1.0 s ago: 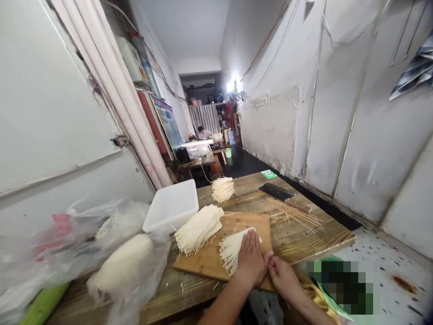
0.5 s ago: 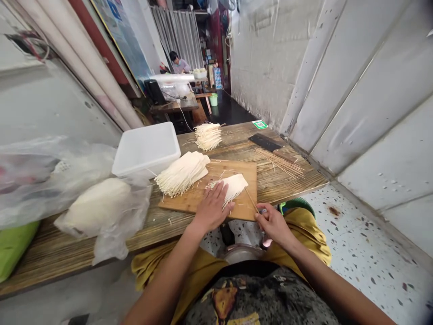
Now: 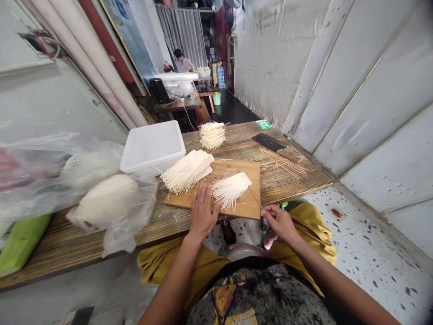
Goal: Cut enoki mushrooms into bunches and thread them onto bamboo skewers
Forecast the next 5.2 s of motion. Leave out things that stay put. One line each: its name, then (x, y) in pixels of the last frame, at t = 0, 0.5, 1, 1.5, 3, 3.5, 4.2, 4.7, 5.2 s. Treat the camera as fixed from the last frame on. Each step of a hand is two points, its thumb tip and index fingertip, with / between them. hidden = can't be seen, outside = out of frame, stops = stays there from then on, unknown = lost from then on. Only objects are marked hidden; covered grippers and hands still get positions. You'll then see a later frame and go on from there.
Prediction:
enoki bunch on a bamboo skewer: (232, 188) (232, 169) (255, 126) (250, 115) (247, 133) stops
left hand: (218, 202)/(211, 186) (217, 203)/(209, 186) (218, 204)/(209, 186) (219, 205)/(210, 187) (217, 205)/(212, 187) (222, 201)/(219, 184) (203, 165)/(193, 152) (205, 162)/(195, 150) (200, 162)/(194, 146)
right hand: (261, 209)/(262, 214) (259, 182)/(261, 179) (277, 146)/(280, 144) (255, 124)/(259, 120) unknown

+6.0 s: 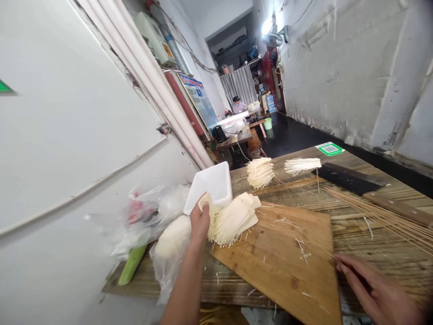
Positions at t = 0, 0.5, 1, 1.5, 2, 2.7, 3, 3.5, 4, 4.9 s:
enoki mushroom bunch: (212, 213) (182, 216) (256, 255) (260, 256) (259, 259) stops
bamboo skewer: (315, 244) (303, 229) (296, 239) (301, 242) (299, 244) (299, 247) (300, 248) stops
right hand: (344, 274)/(334, 257) (326, 252)/(317, 239) (328, 248)/(305, 237) (344, 257)/(312, 242) (343, 259)/(310, 245) (349, 266)/(309, 248) (345, 266)/(311, 248) (346, 266)/(310, 250) (345, 266)/(311, 250) (347, 268)/(314, 251)

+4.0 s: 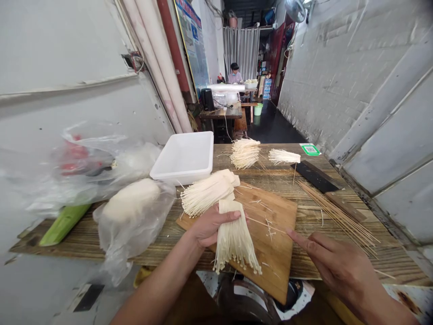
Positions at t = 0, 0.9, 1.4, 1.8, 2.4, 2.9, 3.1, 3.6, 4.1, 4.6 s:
enoki mushroom bunch: (234, 235) (236, 235) (238, 234) (239, 232) (238, 230) (239, 230) (241, 230) (245, 229) (247, 235) (253, 235)
bamboo skewer: (277, 229) (278, 229) (281, 229) (281, 229) (281, 228) (280, 229) (280, 228) (282, 227) (286, 226) (284, 230)
left hand: (242, 214)/(244, 211) (245, 215)/(244, 212) (248, 218)/(247, 214) (250, 216)/(247, 210) (249, 216)/(247, 213) (251, 218)/(247, 212) (253, 218)/(249, 213) (259, 217)/(255, 209) (255, 215)/(255, 210) (263, 223)/(260, 212)

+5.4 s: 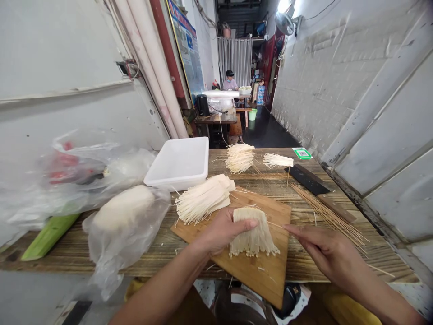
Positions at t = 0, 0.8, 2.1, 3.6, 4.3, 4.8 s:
enoki mushroom bunch: (252, 232) (256, 241) (259, 244) (271, 245) (276, 251) (261, 224)
bamboo skewer: (280, 227) (283, 235) (284, 236) (293, 235) (300, 258) (276, 240)
left hand: (260, 224)/(261, 219) (262, 232)/(262, 226) (265, 234)/(266, 233) (276, 231)/(279, 228) (267, 244)/(276, 241) (248, 228)/(255, 214)
right hand: (301, 237)/(281, 228) (306, 243)/(285, 236) (301, 244)/(283, 239) (300, 239)/(286, 236) (311, 260)/(288, 249) (287, 247)/(272, 238)

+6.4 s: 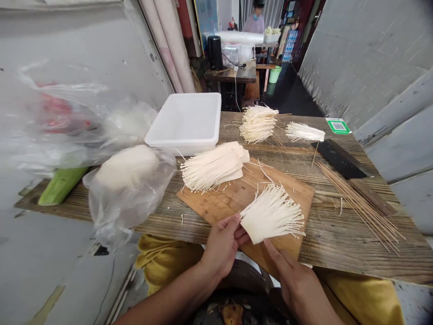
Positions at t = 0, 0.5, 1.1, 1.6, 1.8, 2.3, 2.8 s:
enoki mushroom bunch: (270, 215) (270, 215) (272, 215) (272, 215) (273, 214) (274, 210) (270, 206)
bamboo skewer: (266, 241) (268, 242) (269, 242) (268, 242) (269, 241) (270, 240) (257, 233)
left hand: (244, 212)/(250, 214) (240, 212)/(247, 214) (243, 212)/(249, 215) (247, 214)/(251, 217) (252, 214)/(256, 220) (240, 201)/(250, 199) (246, 196)/(250, 189)
right hand: (284, 268)/(263, 237) (290, 271)/(267, 237) (289, 267)/(268, 238) (289, 268)/(267, 237) (288, 263)/(267, 239) (279, 252)/(267, 246) (267, 249)/(254, 237)

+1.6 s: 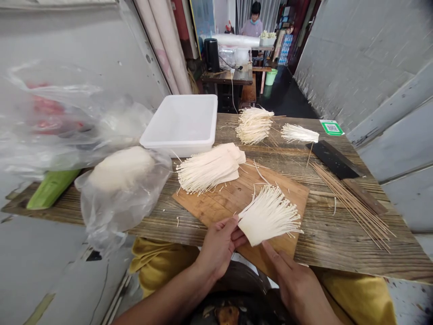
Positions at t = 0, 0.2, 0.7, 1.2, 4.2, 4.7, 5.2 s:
enoki mushroom bunch: (267, 216) (269, 215) (269, 211) (265, 206) (306, 133) stops
bamboo skewer: (264, 243) (264, 242) (266, 241) (253, 234) (314, 154) stops
left hand: (243, 215)/(247, 218) (248, 216)/(252, 221) (236, 203)/(246, 200) (242, 197)/(246, 190) (231, 210)/(234, 203) (227, 197)/(230, 184) (236, 163)/(225, 146)
right hand: (285, 268)/(263, 238) (283, 263)/(263, 240) (274, 253)/(263, 247) (263, 250)/(251, 238) (340, 192)/(345, 187) (343, 189)/(348, 188) (326, 204)/(325, 206)

